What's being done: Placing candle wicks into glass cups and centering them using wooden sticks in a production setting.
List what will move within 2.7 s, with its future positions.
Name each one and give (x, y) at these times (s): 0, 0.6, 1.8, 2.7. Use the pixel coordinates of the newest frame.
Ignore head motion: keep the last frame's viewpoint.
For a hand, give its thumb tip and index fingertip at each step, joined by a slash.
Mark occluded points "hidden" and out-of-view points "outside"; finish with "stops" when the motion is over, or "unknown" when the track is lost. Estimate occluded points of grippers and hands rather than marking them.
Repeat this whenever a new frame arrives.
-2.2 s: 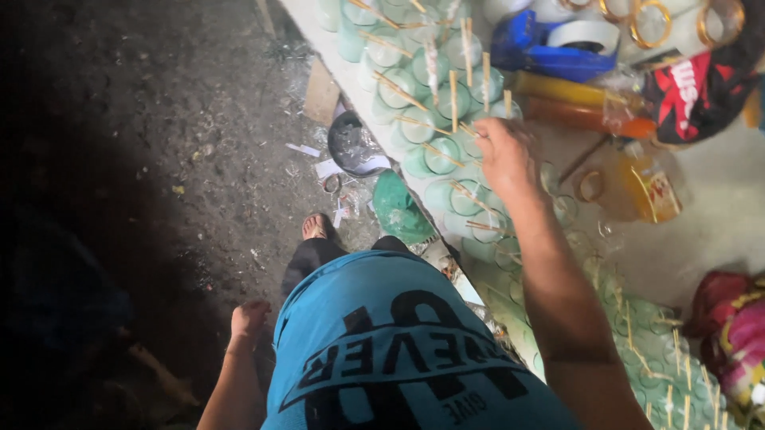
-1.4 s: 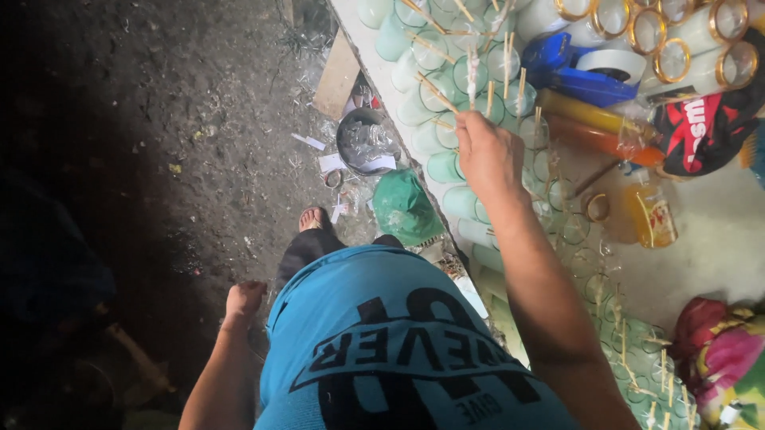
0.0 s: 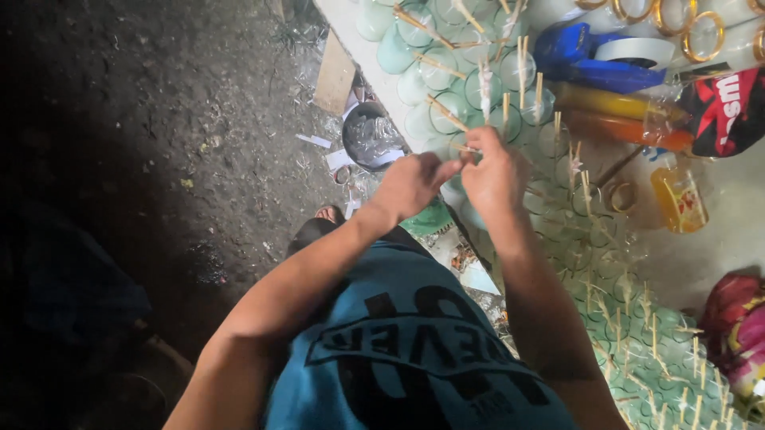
wooden wick-holder sticks: (469, 149) (462, 152) (412, 163) hidden
left hand: (458, 165)/(439, 181) (459, 154)/(442, 174) (260, 255)/(259, 259) (268, 254)/(268, 265)
right hand: (463, 153)/(471, 140) (462, 157)/(465, 138) (601, 183)/(603, 186) (635, 153)/(647, 146)

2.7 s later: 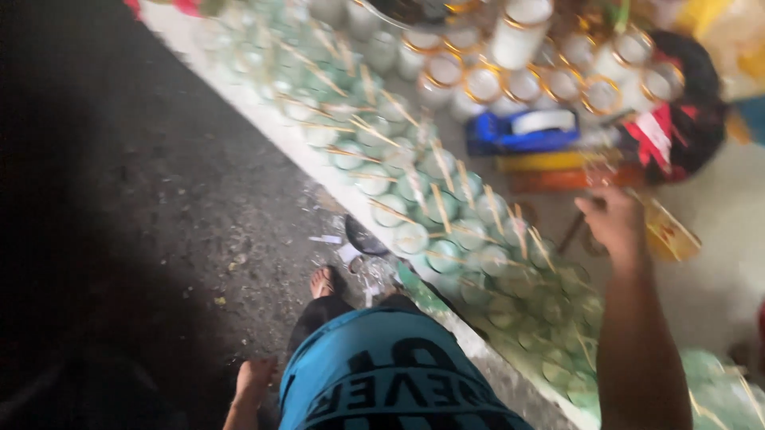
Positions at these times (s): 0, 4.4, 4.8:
right hand: (579, 201)/(590, 192) outside outside

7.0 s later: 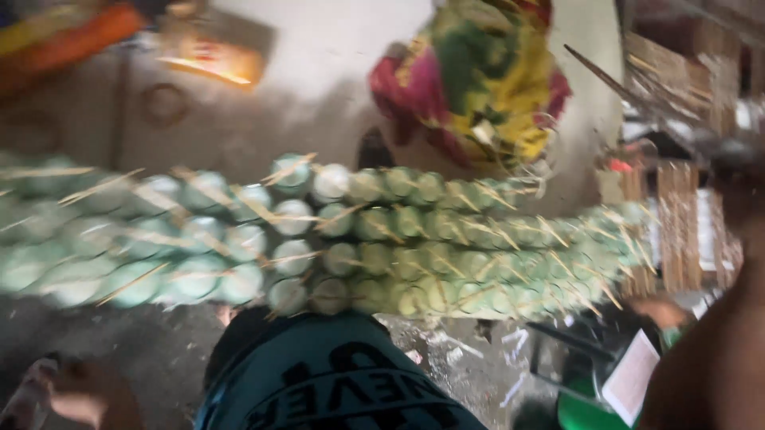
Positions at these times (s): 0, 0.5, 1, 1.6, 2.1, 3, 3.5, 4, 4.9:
long pointed wooden rod: (475, 194) (231, 258) (181, 342) (156, 375) outside outside outside outside outside
left hand: (88, 355)/(93, 347) (37, 317)/(57, 275) outside outside outside outside outside outside outside

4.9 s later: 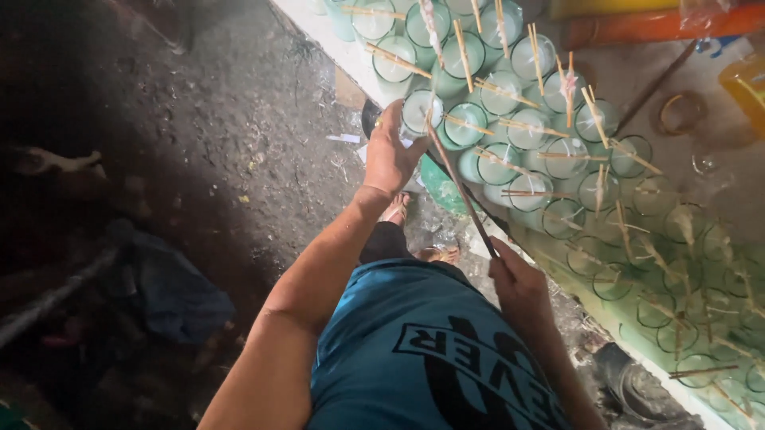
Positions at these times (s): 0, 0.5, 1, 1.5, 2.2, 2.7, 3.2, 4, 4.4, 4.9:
long pointed wooden rod: (476, 219) (536, 196) (405, 90) (401, 77) (547, 79) (591, 239) (599, 182) (636, 175) (459, 114) (443, 110)
wooden wick-holder sticks: (430, 105) (430, 105) (419, 116) (418, 112) (433, 97) stops
left hand: (428, 138)/(401, 99) (432, 143)/(406, 122) (414, 124)/(412, 119) (407, 120)/(406, 118) (419, 136)/(390, 98) (427, 129)/(408, 112) (461, 156)/(439, 139) (444, 144)/(442, 124) (438, 144)/(454, 119) (441, 144)/(455, 124)
right hand: (494, 263)/(491, 239) (538, 258)/(557, 273) (424, 109)/(432, 105) (421, 105)/(439, 101) (524, 115)/(537, 108) (605, 298)/(592, 288) (641, 217)/(629, 191) (616, 206)/(632, 190) (469, 130)/(476, 132) (471, 124)/(474, 125)

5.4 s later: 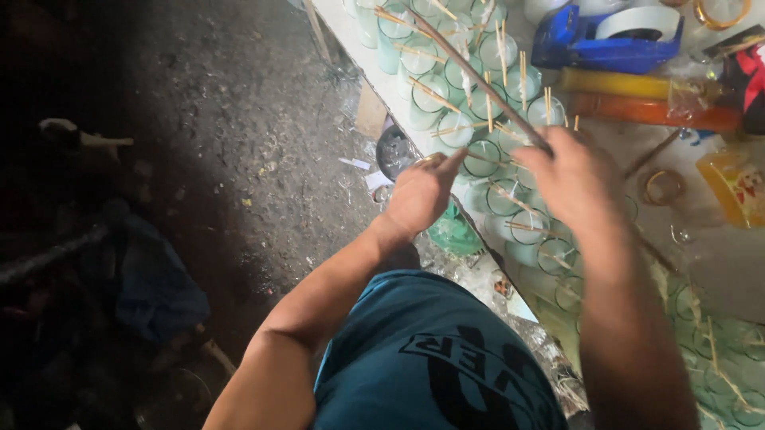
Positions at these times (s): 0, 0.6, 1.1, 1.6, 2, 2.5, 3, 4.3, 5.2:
long pointed wooden rod: (532, 134) (574, 143) (548, 143) (563, 115) (561, 127) (568, 157) (557, 166) (430, 101) (411, 86)
glass candle cup: (428, 96) (428, 96) (428, 96) (428, 96) (425, 95) (412, 104) (402, 103) (411, 109) (411, 109)
wooden wick-holder sticks: (434, 96) (434, 96) (434, 96) (434, 96) (426, 93) (414, 99) (399, 96) (411, 101) (399, 102)
left hand: (445, 172)/(462, 149) (421, 100)/(401, 82) (415, 97)/(412, 68) (415, 98)/(400, 64) (427, 116)/(402, 78) (419, 125)/(395, 94) (418, 123)/(396, 95) (419, 133)/(397, 86) (410, 114)/(404, 82)
right hand: (523, 148)/(539, 147) (586, 155)/(585, 143) (558, 151)/(555, 142) (594, 125)/(591, 117) (579, 136)/(576, 128) (590, 169)/(585, 158) (581, 183)/(575, 166) (442, 111)/(438, 100) (418, 102)/(421, 102)

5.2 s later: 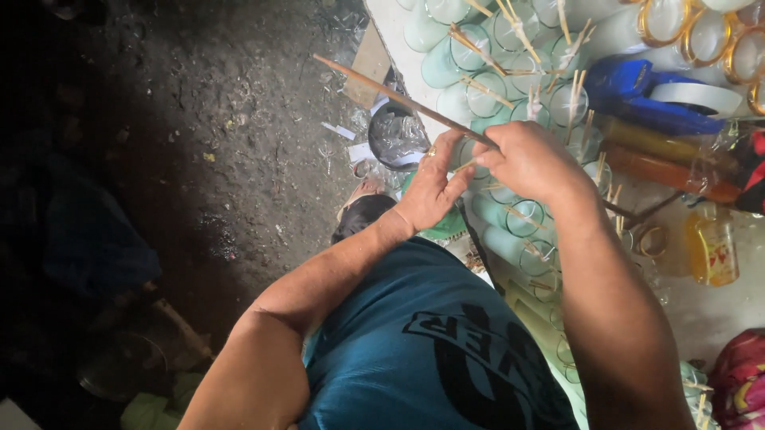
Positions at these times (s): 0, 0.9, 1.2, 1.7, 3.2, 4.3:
long pointed wooden rod: (478, 139) (542, 116) (473, 91) (466, 78) (489, 55) (471, 66)
wooden wick-holder sticks: (469, 164) (483, 157) (483, 157) (483, 157) (483, 157) hidden
wooden wick-holder sticks: (488, 92) (488, 92) (478, 89) (463, 83) (471, 87) hidden
left hand: (471, 170)/(467, 127) (473, 170)/(455, 116) (470, 108)/(452, 92) (476, 88)/(461, 86) (471, 91)/(465, 83) (490, 85)/(481, 90)
right hand: (485, 162)/(485, 158) (535, 140)/(547, 134) (492, 104)/(492, 73) (487, 96)/(485, 76) (484, 84)/(490, 75) (486, 102)/(487, 79)

